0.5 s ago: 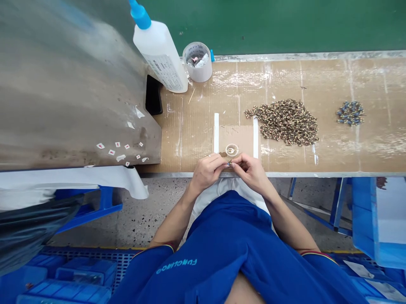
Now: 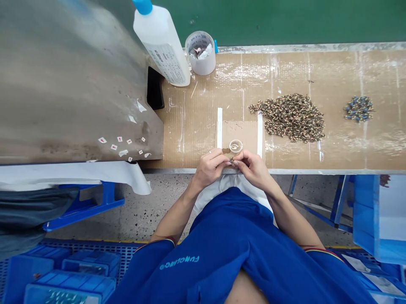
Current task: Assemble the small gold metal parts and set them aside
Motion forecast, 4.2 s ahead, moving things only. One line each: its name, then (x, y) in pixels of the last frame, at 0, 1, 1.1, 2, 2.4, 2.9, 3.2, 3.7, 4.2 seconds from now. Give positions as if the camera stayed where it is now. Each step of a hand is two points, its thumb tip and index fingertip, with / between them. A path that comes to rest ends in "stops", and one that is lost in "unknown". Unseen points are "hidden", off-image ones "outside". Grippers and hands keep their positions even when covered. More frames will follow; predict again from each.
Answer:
small gold and blue metal part: (232, 160) (232, 160) (232, 160) (231, 165) (230, 165) (229, 166) (231, 165) (230, 164) (212, 146)
left hand: (230, 160)/(228, 165) (230, 162)/(230, 164) (231, 161)/(230, 163) (230, 164)/(226, 171) (230, 165)/(227, 171) (230, 165)/(227, 170) (231, 165)/(228, 171) (233, 165)/(230, 172) (210, 147)/(214, 152)

